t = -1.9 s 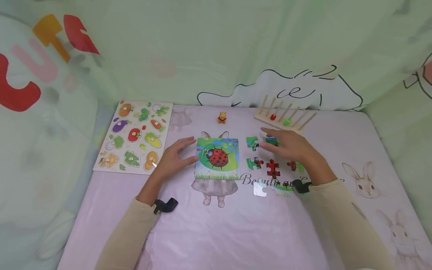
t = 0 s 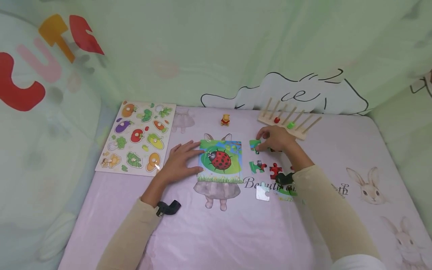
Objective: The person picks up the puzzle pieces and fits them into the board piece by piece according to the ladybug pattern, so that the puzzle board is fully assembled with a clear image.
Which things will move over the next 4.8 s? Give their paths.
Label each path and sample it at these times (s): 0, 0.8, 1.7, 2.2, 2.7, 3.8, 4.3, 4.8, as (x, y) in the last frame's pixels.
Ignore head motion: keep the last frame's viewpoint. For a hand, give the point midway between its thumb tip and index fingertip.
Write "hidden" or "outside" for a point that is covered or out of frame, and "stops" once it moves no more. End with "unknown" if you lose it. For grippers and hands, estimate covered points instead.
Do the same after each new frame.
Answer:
green leaf corner puzzle piece: (255, 146) (256, 143) (245, 143) (233, 142) (222, 144) (207, 146) stops
right hand: (266, 144) (268, 140) (257, 139) (248, 139) (236, 141) (223, 143) stops

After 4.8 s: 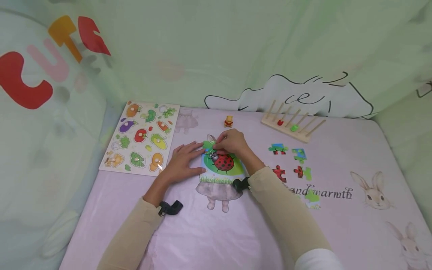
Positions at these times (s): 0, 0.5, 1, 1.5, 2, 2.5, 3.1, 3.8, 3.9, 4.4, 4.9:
right hand: (225, 146) (226, 146) (226, 146) (228, 145) (229, 146) (229, 146) (229, 146) (229, 146) (229, 146) (229, 145) (234, 145)

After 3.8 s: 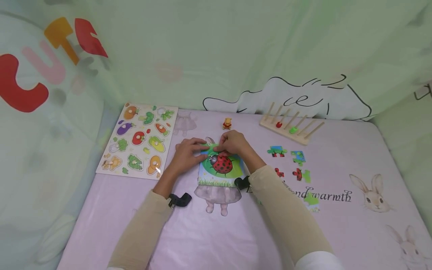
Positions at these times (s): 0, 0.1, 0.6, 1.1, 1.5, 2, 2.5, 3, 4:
right hand: (228, 148) (228, 148) (228, 148) (233, 148) (246, 145) (266, 144) (281, 147) (288, 149) (290, 150)

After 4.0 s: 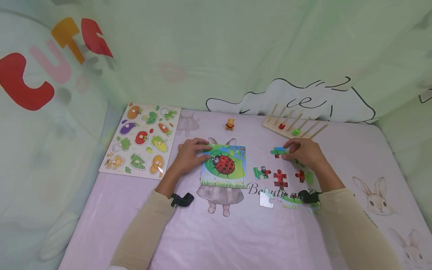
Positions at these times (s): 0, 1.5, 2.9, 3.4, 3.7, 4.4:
blue, green and red edge puzzle piece: (279, 151) (280, 151) (250, 150) (236, 151) (230, 151) (225, 151)
right hand: (293, 152) (295, 150) (264, 147) (252, 147) (247, 148) (240, 149)

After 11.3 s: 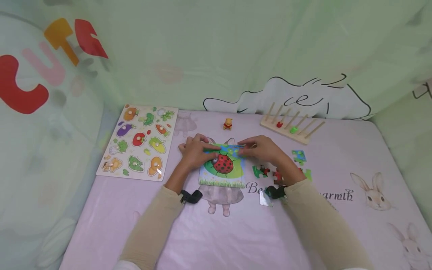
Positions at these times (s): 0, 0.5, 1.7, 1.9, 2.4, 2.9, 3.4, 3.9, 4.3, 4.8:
blue and green corner puzzle piece: (299, 156) hidden (299, 156) (299, 155) (299, 155) (285, 154) (265, 151) (246, 151) (239, 152) (235, 152)
right hand: (248, 148) (284, 148) (307, 154) (308, 155) (306, 153) (293, 150) (274, 147) (258, 146) (252, 147) (248, 148)

